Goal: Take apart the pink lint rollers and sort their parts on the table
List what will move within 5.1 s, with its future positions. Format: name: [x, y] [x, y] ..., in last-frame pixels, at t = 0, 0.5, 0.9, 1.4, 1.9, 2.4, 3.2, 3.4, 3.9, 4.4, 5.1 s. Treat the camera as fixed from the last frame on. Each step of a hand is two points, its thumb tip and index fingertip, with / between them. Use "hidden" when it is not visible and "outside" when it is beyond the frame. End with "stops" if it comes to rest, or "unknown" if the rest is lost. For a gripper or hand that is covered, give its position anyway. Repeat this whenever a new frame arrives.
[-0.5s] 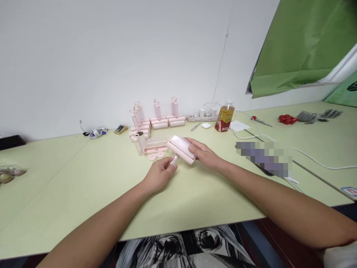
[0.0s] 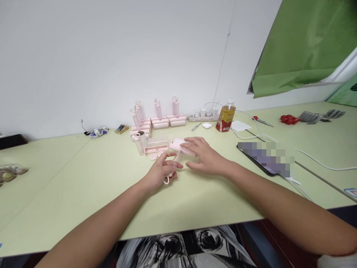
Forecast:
pink lint roller: [182, 149] [189, 147] [180, 136] [178, 125] stops
translucent pink roller cover: [182, 144] [187, 151] [180, 139] [178, 128] stops
white adhesive roll: [143, 141] [143, 141] [143, 141] [143, 141] [142, 141] [154, 121] [181, 156] [182, 158] [183, 154] [183, 159] [185, 156]
round pink end cap: [161, 154] [161, 154] [161, 154] [161, 154] [161, 154] [161, 154] [166, 159] [167, 160] [168, 152] [172, 152] [177, 148]
left hand: [180, 167]/[176, 156] [180, 163]/[181, 162] [187, 176]/[187, 177] [188, 179]/[189, 179] [189, 178]/[189, 178] [175, 166]/[176, 163] [169, 163]/[168, 164] [168, 161]/[168, 161] [170, 152]/[169, 149] [172, 153]/[172, 149] [170, 160]/[172, 147]
right hand: [188, 161]/[181, 146] [193, 148]/[192, 144] [185, 133]/[186, 131] [184, 122]/[185, 120] [150, 136]/[143, 133] [164, 117]/[163, 118] [185, 160]/[181, 142] [186, 160]/[180, 146] [185, 155]/[183, 146] [184, 162]/[177, 152] [186, 159]/[181, 144]

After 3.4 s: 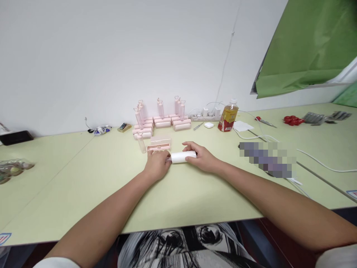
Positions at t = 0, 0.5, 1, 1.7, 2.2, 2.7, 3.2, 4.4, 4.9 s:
white adhesive roll: [184, 157] [185, 153] [185, 157] [187, 154] [189, 154] [188, 147] [187, 150] [187, 151] [189, 146]
round pink end cap: [168, 159] [170, 151] [174, 151] [179, 147] [186, 141] [202, 141] hidden hidden hidden
round pink end cap: hidden hidden hidden hidden hidden [170, 153] [172, 152] [176, 146] [179, 140]
left hand: [169, 159]/[169, 160] [172, 150]/[171, 148] [174, 152]/[174, 148] [171, 158]/[174, 146] [163, 161]/[163, 155] [172, 152]/[172, 146] [174, 153]/[173, 147] [174, 157]/[173, 144] [164, 158]/[163, 142]
right hand: [187, 159]/[182, 145] [187, 154]/[185, 145] [186, 161]/[179, 150] [187, 157]/[183, 143] [189, 156]/[187, 137] [194, 147]/[196, 138] [194, 153]/[193, 144] [187, 154]/[186, 149] [193, 151]/[193, 144]

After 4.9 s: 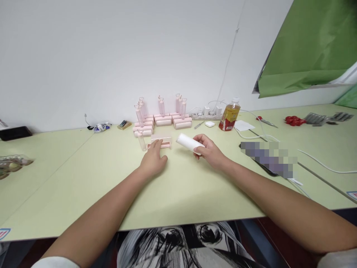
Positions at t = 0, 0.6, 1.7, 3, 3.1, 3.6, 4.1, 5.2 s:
white adhesive roll: [190, 144] [189, 144] [190, 148] [180, 164] [180, 164] [181, 167] [183, 170] [183, 173]
round pink end cap: [179, 138] [176, 142] [182, 157] hidden hidden hidden hidden hidden
pink roller frame: [160, 146] [165, 156] [164, 155] [174, 168] [173, 168] [175, 171] [177, 176] [177, 177]
left hand: [164, 156]/[163, 140] [165, 156]/[162, 152] [173, 148]/[170, 148] [176, 148]/[177, 150] [174, 148]/[176, 152] [176, 149]/[179, 152] [175, 152]/[178, 155] [185, 168]/[182, 155]
right hand: [194, 149]/[193, 142] [193, 146]/[197, 138] [195, 141]/[197, 140] [175, 169]/[176, 151] [175, 169]/[176, 152] [179, 174]/[175, 153] [183, 178]/[173, 153] [185, 184]/[176, 147]

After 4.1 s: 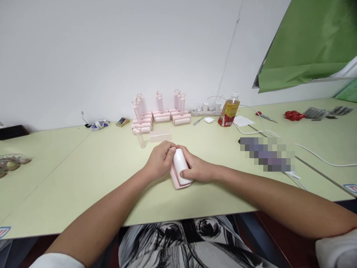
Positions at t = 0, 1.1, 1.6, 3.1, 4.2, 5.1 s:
white adhesive roll: [182, 166] [182, 169] [182, 166] [186, 156] [185, 157] [187, 152]
pink roller frame: [176, 172] [176, 173] [176, 170] [178, 157] [177, 158] [180, 152]
left hand: [174, 148]/[177, 151] [184, 164]/[181, 151] [176, 150]/[173, 144] [168, 153]/[166, 134] [166, 156]/[164, 132] [167, 144]/[167, 133]
right hand: [182, 174]/[172, 149] [184, 180]/[175, 143] [183, 176]/[175, 141] [185, 165]/[183, 135] [185, 166]/[182, 135] [185, 157]/[184, 136]

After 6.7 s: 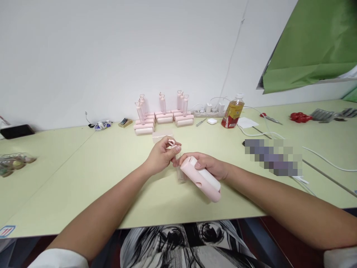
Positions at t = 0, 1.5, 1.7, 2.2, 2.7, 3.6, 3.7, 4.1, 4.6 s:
white adhesive roll: [208, 178] [212, 161] [216, 165] [213, 168] [210, 172] [211, 159] [210, 160] [208, 161] [207, 166]
pink roller frame: [199, 181] [205, 163] [211, 169] [212, 172] [204, 174] [203, 159] [202, 159] [200, 160] [200, 167]
clear pink roller handle: [177, 162] [182, 144] [185, 152] [182, 157] [181, 152] [184, 158] [186, 158] [186, 160] [186, 166]
left hand: [183, 146]/[175, 146] [176, 145]/[173, 153] [180, 153]/[180, 157] [174, 145]/[176, 155] [178, 147]/[174, 153] [179, 162]/[180, 159] [180, 163]/[181, 158] [182, 165]/[181, 157] [184, 169]/[184, 162]
right hand: [196, 169]/[182, 164] [196, 147]/[195, 146] [192, 151]/[192, 153] [189, 157]/[192, 161] [183, 153]/[187, 159] [201, 135]/[200, 138] [200, 136]/[200, 139] [199, 136]/[199, 141] [193, 142]/[196, 148]

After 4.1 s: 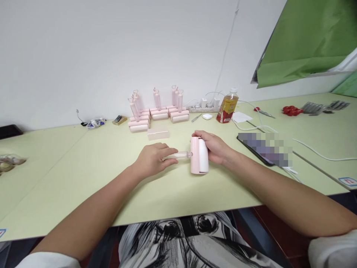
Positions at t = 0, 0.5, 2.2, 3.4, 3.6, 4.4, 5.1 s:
white adhesive roll: [203, 156] [202, 161] [178, 126] [179, 137] [178, 136] hidden hidden
pink roller frame: [195, 156] [195, 162] [170, 130] [173, 139] [173, 139] [181, 119] [180, 120]
clear pink roller handle: [180, 156] [181, 162] [158, 137] [163, 144] [164, 143] [182, 106] [180, 105]
translucent pink roller cover: [158, 134] [158, 134] [187, 129] [180, 135] [179, 135] [181, 124] [180, 123]
left hand: [177, 161]/[177, 153] [179, 165]/[180, 158] [162, 142]/[160, 135] [164, 146]/[163, 142] [166, 147]/[163, 144] [168, 147]/[168, 146] [168, 148]/[167, 147]
right hand: [194, 132]/[194, 137] [188, 138]/[192, 144] [184, 124]/[185, 124] [178, 143]/[177, 134] [177, 153]/[177, 129] [186, 121]/[184, 116] [301, 167]/[313, 168]

